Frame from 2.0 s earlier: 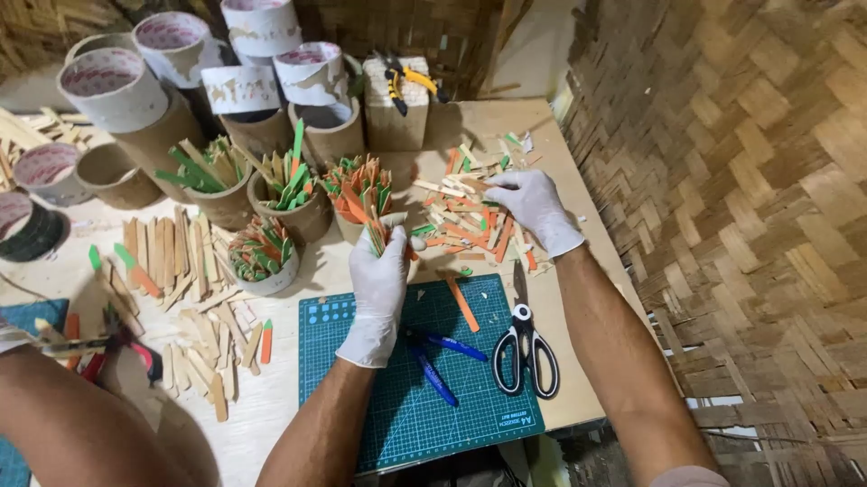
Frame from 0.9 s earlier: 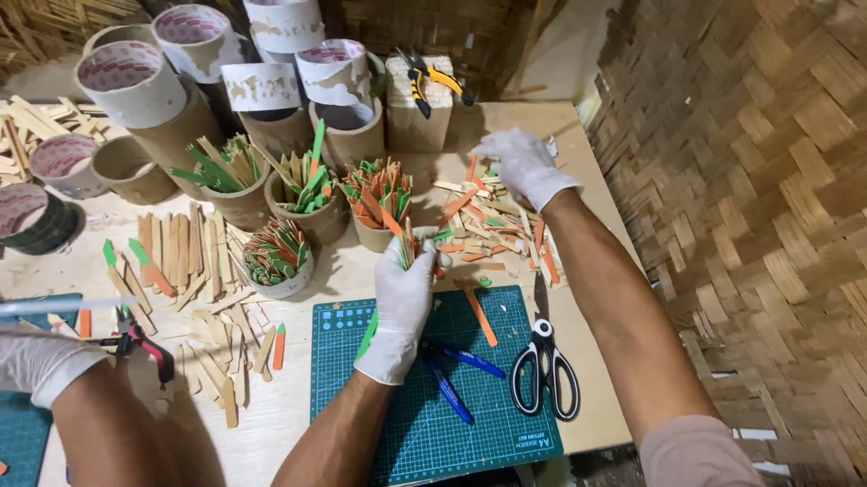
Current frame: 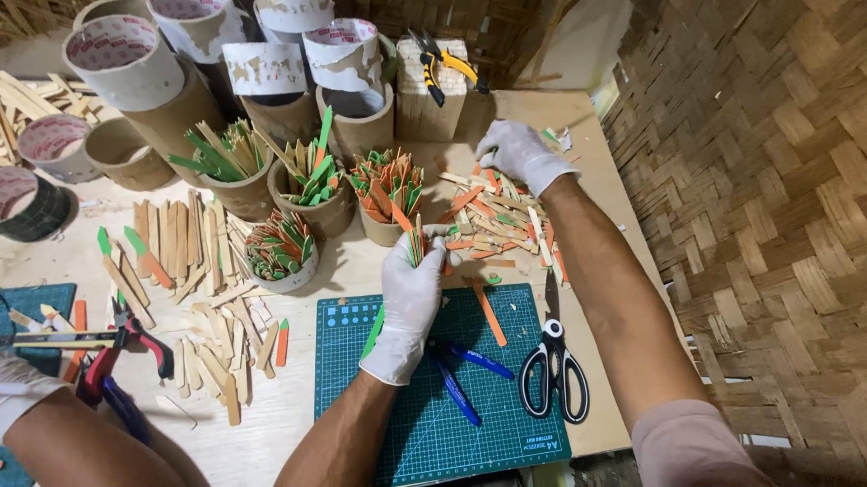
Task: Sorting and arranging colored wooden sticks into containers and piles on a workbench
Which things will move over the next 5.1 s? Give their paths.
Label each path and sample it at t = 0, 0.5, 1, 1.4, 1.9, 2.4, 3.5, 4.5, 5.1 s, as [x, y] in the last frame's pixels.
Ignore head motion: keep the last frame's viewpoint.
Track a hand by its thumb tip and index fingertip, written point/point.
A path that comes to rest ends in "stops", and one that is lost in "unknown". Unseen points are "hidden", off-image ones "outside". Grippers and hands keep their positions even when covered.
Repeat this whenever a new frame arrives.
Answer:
bundle of colored wooden sticks: [416, 245] [421, 251] [410, 259] [426, 260] [424, 261] [434, 260] [459, 264] [412, 253] [434, 259]
long green wooden stick: hidden [531, 188] [577, 234] [527, 220] [515, 231] [601, 236] [661, 341] hidden hidden
orange wooden stick: [489, 314] [489, 314] [489, 314] [489, 314] [489, 314] [489, 314] [489, 314] [477, 296] [518, 231]
orange wooden stick: [401, 218] [410, 226] [481, 228] [481, 224] [479, 220] [470, 216] [506, 222] [450, 201] [479, 218]
left hand: [437, 242]/[443, 231] [463, 240]/[455, 229] [461, 248]/[453, 259] [472, 251]/[474, 257] [459, 248]/[456, 261] [469, 251]/[468, 268] [495, 261]/[493, 265] [448, 244]/[448, 247] [467, 263]/[467, 259]
right hand: [483, 162]/[479, 159] [500, 199]/[504, 198] [608, 205]/[554, 195] [498, 241]/[519, 211] [517, 225]/[512, 227] [600, 232]/[594, 226] [672, 327]/[674, 310] [482, 313]/[487, 298] [500, 229]/[492, 228]

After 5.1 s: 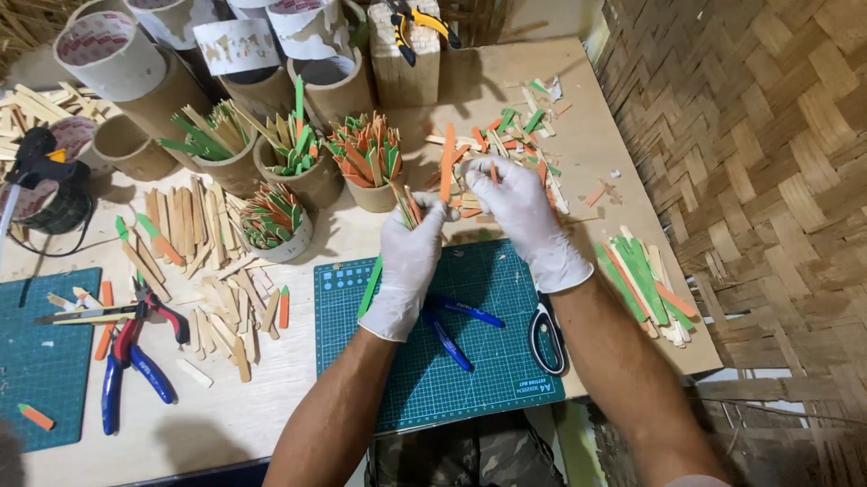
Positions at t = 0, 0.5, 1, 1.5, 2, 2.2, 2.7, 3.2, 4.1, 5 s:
bundle of colored wooden sticks: [408, 208] [442, 215] [451, 218] [437, 213] [442, 211] [440, 214] [449, 218] [453, 214] [421, 209] [391, 190]
orange wooden stick: [494, 174] [516, 177] [504, 187] [502, 186] [510, 179] [508, 182] [506, 184] [506, 182] hidden hidden
orange wooden stick: [447, 164] [501, 187] [492, 182] [473, 216] [480, 226] [479, 234] [476, 241] [479, 240] [444, 207] [399, 174]
left hand: [441, 209]/[440, 206] [479, 228]/[482, 229] [492, 227]/[478, 231] [484, 224]/[467, 227] [475, 221]/[469, 226] [474, 222]/[470, 230] [482, 227]/[473, 234] [481, 227]/[473, 232] [452, 212]/[447, 211] [410, 186]/[410, 192]
right hand: [470, 173]/[465, 174] [498, 185]/[488, 173] [477, 196]/[482, 199] [475, 191]/[475, 189] [483, 188]/[483, 183] [479, 190]/[479, 187] [479, 195]/[476, 190] [483, 191]/[480, 191] [463, 208]/[470, 183] [528, 163]/[521, 154]

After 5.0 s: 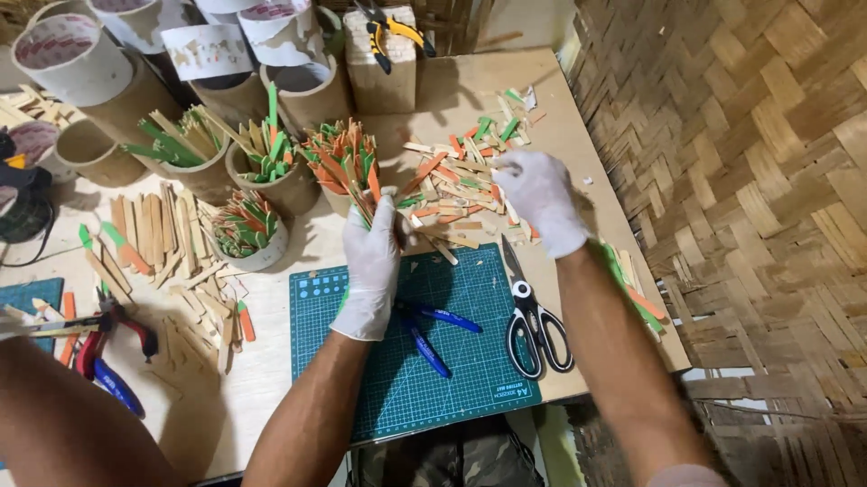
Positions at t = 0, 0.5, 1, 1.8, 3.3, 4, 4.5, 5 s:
left hand: [385, 196]/[385, 202] [396, 217]/[393, 207] [398, 197]/[391, 224] [404, 219]/[402, 211] [400, 202]/[394, 203] [390, 203]/[391, 204] [396, 200]/[396, 200] [398, 200]/[399, 197]
right hand: [502, 174]/[495, 165] [466, 144]/[475, 151] [478, 143]/[488, 122] [480, 160]/[482, 144] [471, 171]/[471, 169] [457, 173]/[463, 156] [484, 139]/[485, 135] [461, 179]/[460, 177]

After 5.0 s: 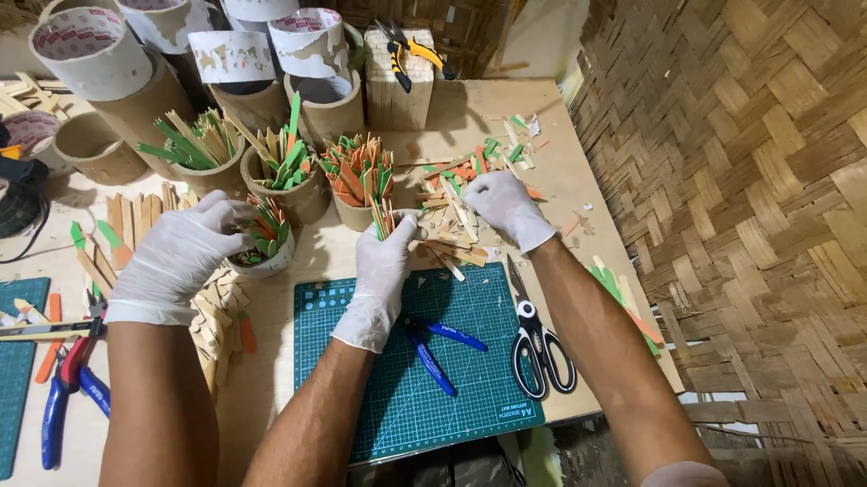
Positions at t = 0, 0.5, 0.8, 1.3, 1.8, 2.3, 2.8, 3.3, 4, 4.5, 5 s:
bundle of colored wooden sticks: [383, 219] [382, 220] [384, 220] [389, 221] [400, 222] [403, 225] [413, 231] [412, 237] [401, 230] stops
pointed orange wooden stick: hidden hidden hidden hidden hidden [509, 197] [477, 198] [448, 222] [425, 214] [424, 225] [432, 222]
plain wooden stick: hidden hidden hidden hidden hidden hidden hidden hidden [435, 213] [431, 210] [472, 210]
left hand: [415, 218]/[416, 214] [414, 219]/[414, 217] [412, 218]/[413, 218] [418, 222]/[417, 218] [433, 220]/[429, 220] [433, 225]/[429, 224] [458, 235]/[448, 218] [456, 238]/[445, 221] [431, 228]/[427, 226] [431, 229]/[428, 235] [441, 226]/[428, 212]
right hand: [468, 201]/[466, 199] [472, 205]/[473, 198] [492, 223]/[515, 201] [513, 182]/[506, 185] [511, 239]/[521, 237] [505, 215]/[515, 197] [483, 210]/[483, 195] [452, 226]/[454, 210] [441, 247]/[443, 226] [443, 244]/[443, 226] [453, 230]/[442, 216]

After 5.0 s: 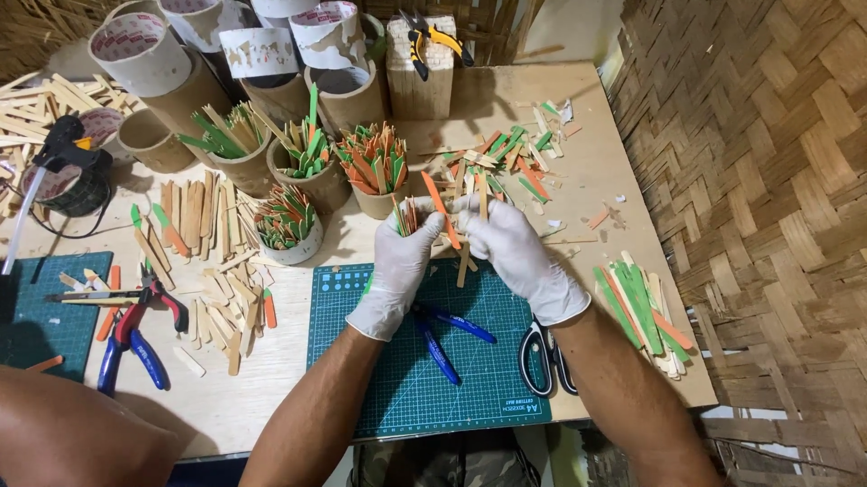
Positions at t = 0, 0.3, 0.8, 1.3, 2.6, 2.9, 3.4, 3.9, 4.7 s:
bundle of colored wooden sticks: [405, 218] [407, 218] [407, 214] [399, 215] [407, 216] [408, 221] [409, 219] [428, 242] [418, 211]
pointed orange wooden stick: [440, 210] [441, 214] [439, 221] [431, 206] [442, 205] [459, 219] [439, 214] [452, 220] [418, 200]
plain wooden stick: [482, 198] [477, 206] [487, 195] [483, 203] [442, 218] [440, 223] hidden hidden hidden
left hand: [449, 214]/[438, 198] [443, 216]/[438, 215] [442, 212]/[442, 213] [433, 211]/[431, 217] [449, 213]/[442, 228] [450, 214]/[445, 233] [455, 217]/[446, 221] [392, 198]/[446, 200] [417, 200]/[435, 194]
right hand: [461, 218]/[452, 203] [456, 217]/[451, 217] [467, 200]/[467, 212] [455, 226]/[454, 226] [453, 234]/[446, 213] [458, 225]/[459, 215] [440, 246]/[438, 225] [452, 225]/[455, 207] [448, 240]/[444, 228]

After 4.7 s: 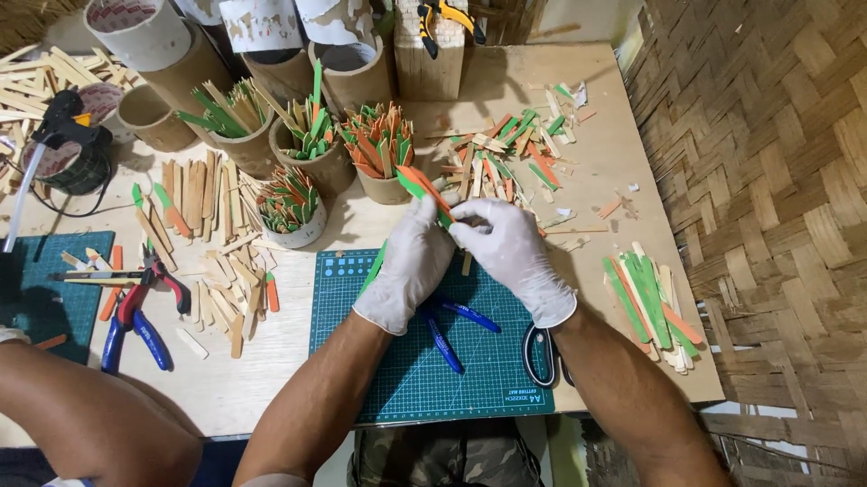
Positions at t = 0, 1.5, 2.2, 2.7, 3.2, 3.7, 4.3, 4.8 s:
bundle of colored wooden sticks: [425, 198] [477, 201] [410, 141] [409, 136] [451, 127] [429, 128] [415, 133] [392, 133]
left hand: [425, 187]/[444, 181] [470, 223]/[464, 220] [397, 173]/[367, 182] [388, 171]/[356, 176] [407, 180]/[388, 195] [404, 171]/[354, 126] [406, 179]/[346, 131] [408, 175]/[348, 131]
right hand: [456, 229]/[452, 216] [444, 214]/[462, 180] [399, 134]/[409, 120] [407, 128]/[411, 117] [452, 120]/[452, 105] [428, 121]/[425, 106] [418, 134]/[407, 96] [392, 143]/[386, 106]

